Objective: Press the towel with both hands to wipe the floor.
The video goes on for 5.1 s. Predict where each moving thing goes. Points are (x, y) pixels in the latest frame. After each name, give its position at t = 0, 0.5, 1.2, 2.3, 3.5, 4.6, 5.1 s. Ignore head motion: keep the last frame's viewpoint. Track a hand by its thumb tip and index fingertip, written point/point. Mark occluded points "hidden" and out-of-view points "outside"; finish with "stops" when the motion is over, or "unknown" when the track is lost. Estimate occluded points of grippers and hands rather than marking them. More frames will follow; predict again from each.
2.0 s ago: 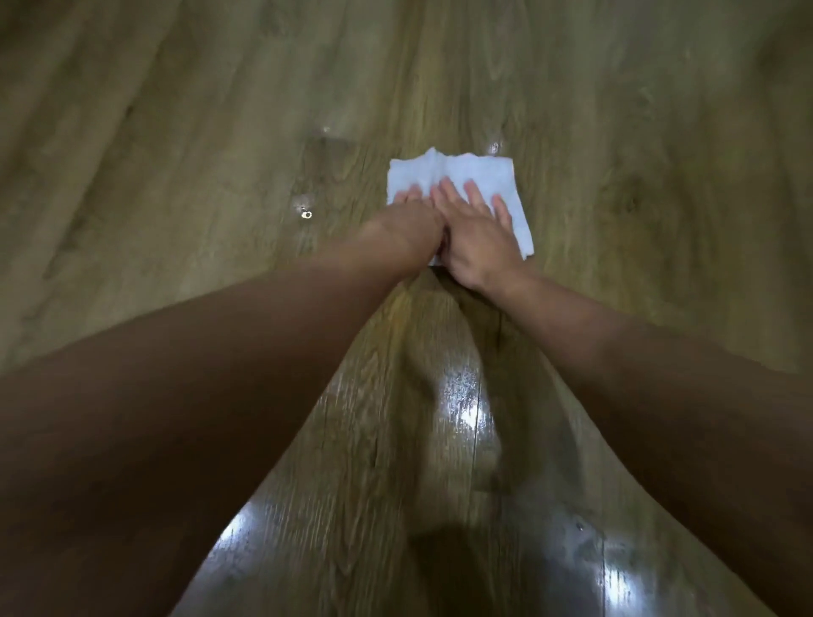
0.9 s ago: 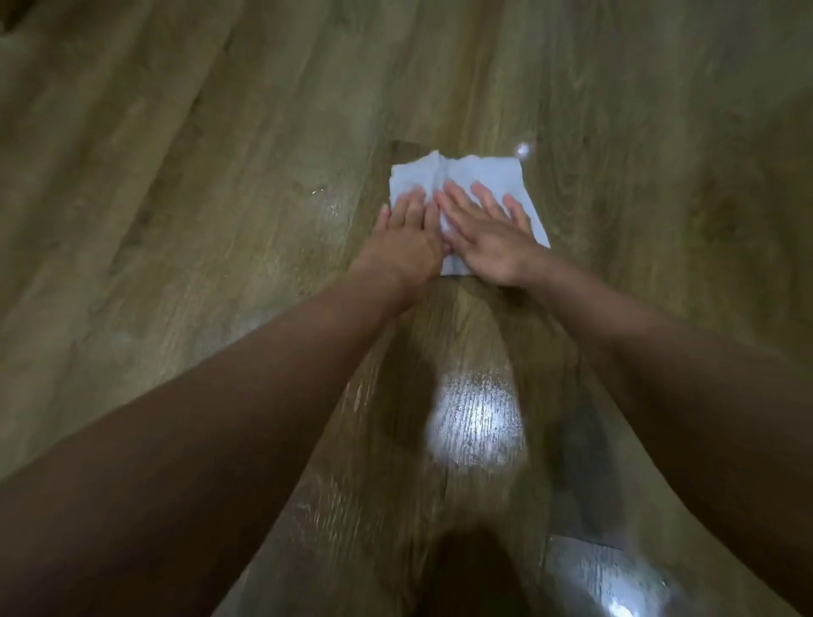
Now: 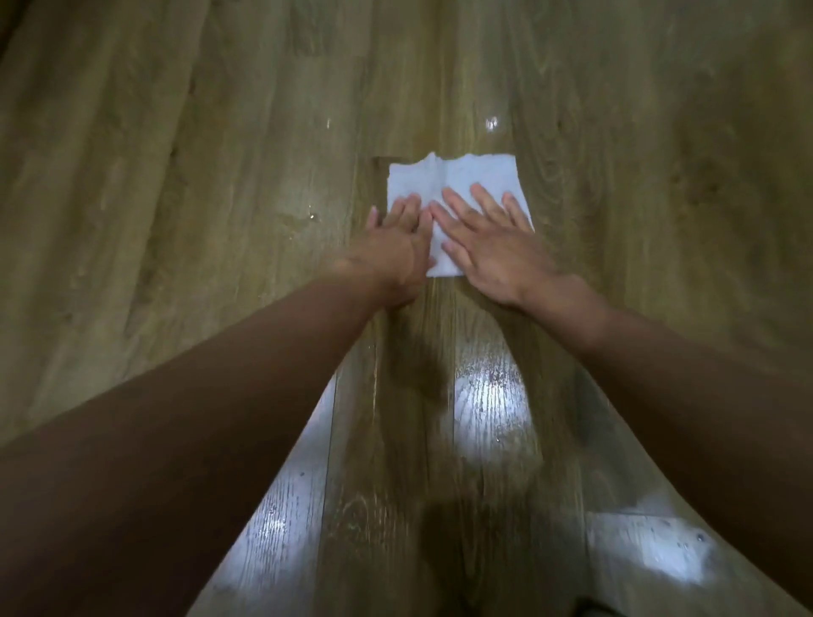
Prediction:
white folded towel: (459, 214) (411, 210) (350, 223) (335, 239) (262, 280) (194, 182) (209, 269)
left hand: (426, 258)/(416, 208) (378, 251)/(366, 200) (316, 269)/(306, 222) (295, 282)/(292, 232) (135, 281)/(104, 242) (116, 289)/(108, 263) (126, 297)/(113, 268)
right hand: (448, 244)/(438, 207) (398, 231)/(389, 195) (333, 257)/(330, 217) (320, 262)/(312, 222) (227, 318)/(219, 276) (153, 214)/(160, 177) (168, 295)/(170, 258)

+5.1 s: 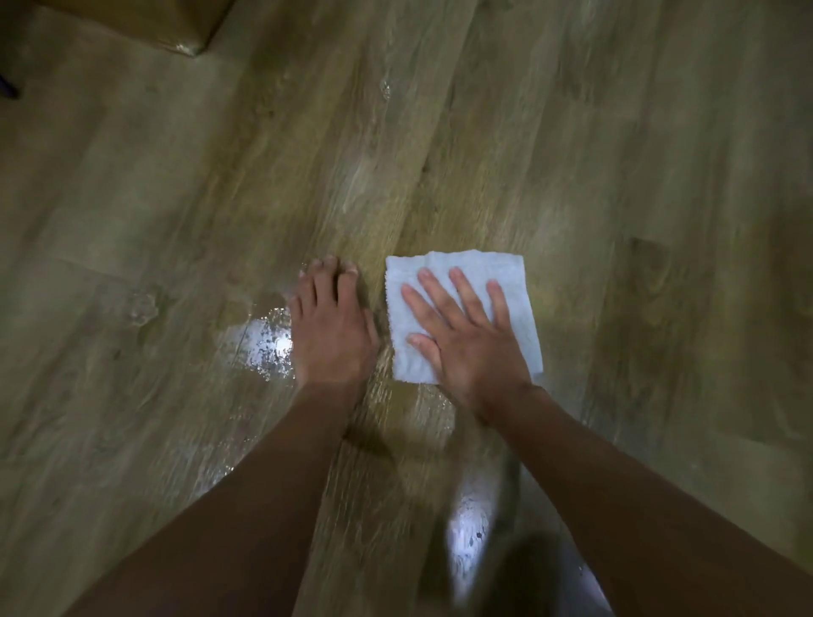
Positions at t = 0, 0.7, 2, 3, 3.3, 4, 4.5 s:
white folded towel: (461, 317) (428, 244) (380, 139) (332, 194) (252, 200) (217, 295) (189, 207)
left hand: (357, 316)/(346, 280) (359, 307)/(346, 276) (360, 305)/(349, 276) (221, 327)/(217, 287) (197, 322)/(172, 284) (159, 305)/(149, 275) (145, 232)/(122, 183)
right hand: (416, 333)/(413, 289) (390, 257)/(380, 219) (333, 140)/(344, 102) (289, 209)/(291, 165) (204, 228)/(214, 180) (177, 340)/(176, 285) (169, 236)/(162, 194)

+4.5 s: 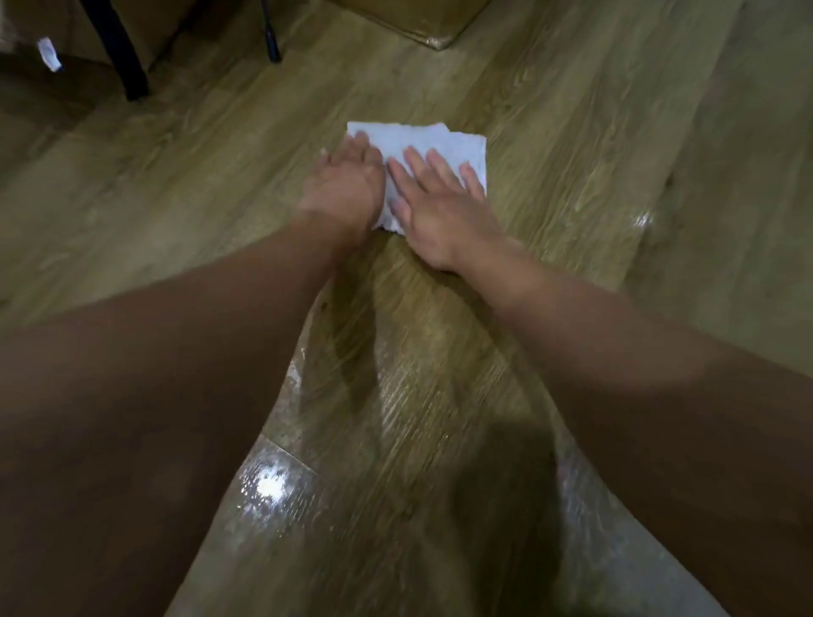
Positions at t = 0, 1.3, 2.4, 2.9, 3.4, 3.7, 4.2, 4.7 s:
white folded towel: (417, 178) (394, 235) (528, 392) (592, 419) (609, 401) (631, 408) (703, 527) (803, 590)
left hand: (366, 195)/(358, 145) (359, 248)/(340, 195) (511, 387)/(483, 308) (550, 422)/(549, 348) (581, 419)/(574, 351) (603, 405)/(598, 328) (672, 521)/(657, 430) (771, 591)/(755, 502)
right hand: (399, 199)/(397, 160) (376, 270)/(371, 221) (533, 430)/(513, 370) (587, 485)/(573, 419) (620, 477)/(603, 414) (625, 460)/(621, 395) (718, 597)/(694, 515) outside

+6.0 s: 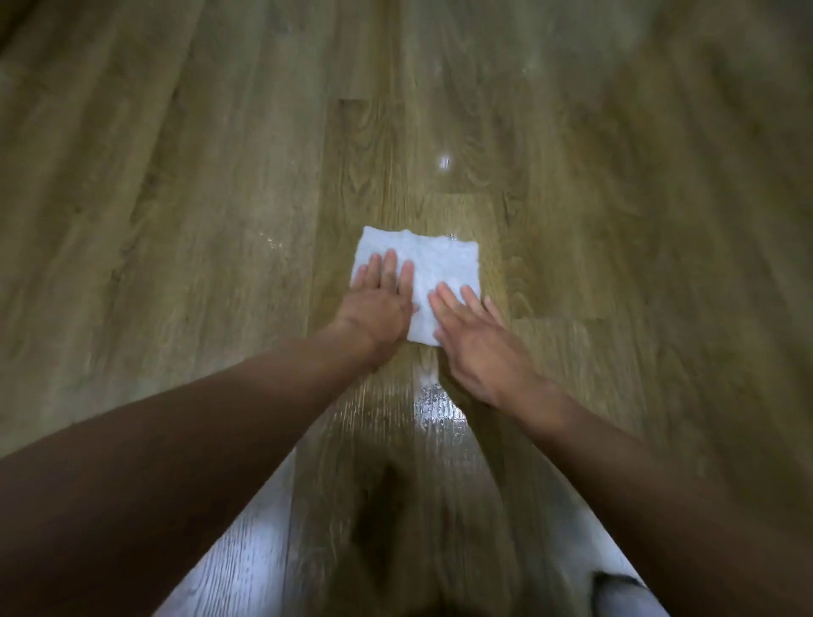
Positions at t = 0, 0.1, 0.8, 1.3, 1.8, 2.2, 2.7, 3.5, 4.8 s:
white folded towel: (415, 286) (442, 302) (514, 298) (604, 327) (663, 321) (707, 282) (757, 310) (804, 315) outside
left hand: (408, 299)/(398, 257) (430, 306)/(419, 263) (507, 302)/(502, 257) (606, 337)/(601, 290) (660, 328)/(665, 283) (718, 307)/(718, 269) (764, 326)/(773, 289) (810, 331)/(812, 289) outside
right hand: (449, 334)/(441, 296) (475, 344)/(465, 303) (522, 303)/(514, 268) (610, 355)/(617, 305) (668, 355)/(677, 305) (718, 315)/(724, 282) (759, 340)/(784, 298) outside outside

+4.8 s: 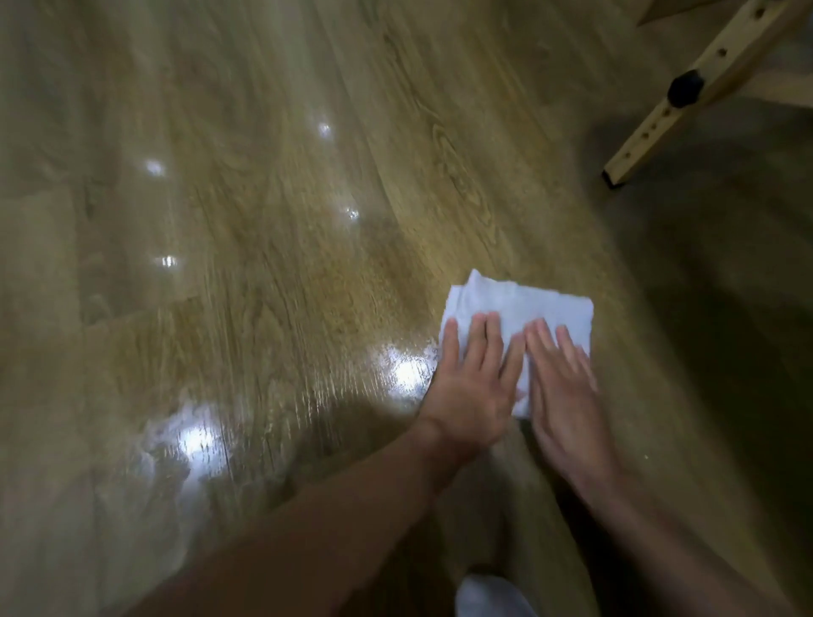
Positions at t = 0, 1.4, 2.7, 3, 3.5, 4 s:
white folded towel: (517, 346) (135, 419) outside outside outside outside
left hand: (507, 389)/(497, 342) (102, 501)/(72, 455) outside outside outside outside
right hand: (528, 385)/(524, 342) (163, 455)/(119, 437) outside outside outside outside

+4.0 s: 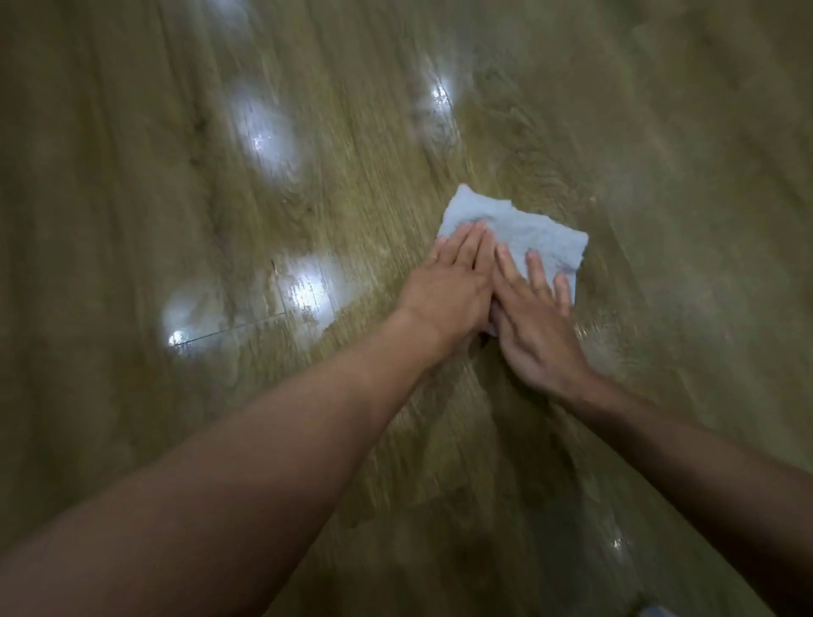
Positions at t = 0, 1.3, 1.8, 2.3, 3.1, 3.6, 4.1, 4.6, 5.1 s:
white folded towel: (508, 263) (85, 363) outside (160, 348) (420, 329) (408, 301) (395, 282) (456, 265) (545, 259)
left hand: (480, 270)/(475, 212) (73, 405)/(6, 362) outside (178, 371)/(116, 334) (414, 355)/(373, 313) (415, 307)/(378, 264) (408, 289)/(367, 253) (477, 265)/(437, 227) (545, 271)/(529, 212)
right hand: (487, 295)/(485, 240) (81, 401)/(60, 343) outside (204, 369)/(162, 335) (473, 360)/(426, 320) (440, 309)/(416, 263) (436, 282)/(403, 238) (507, 259)/(473, 220) (587, 290)/(555, 245)

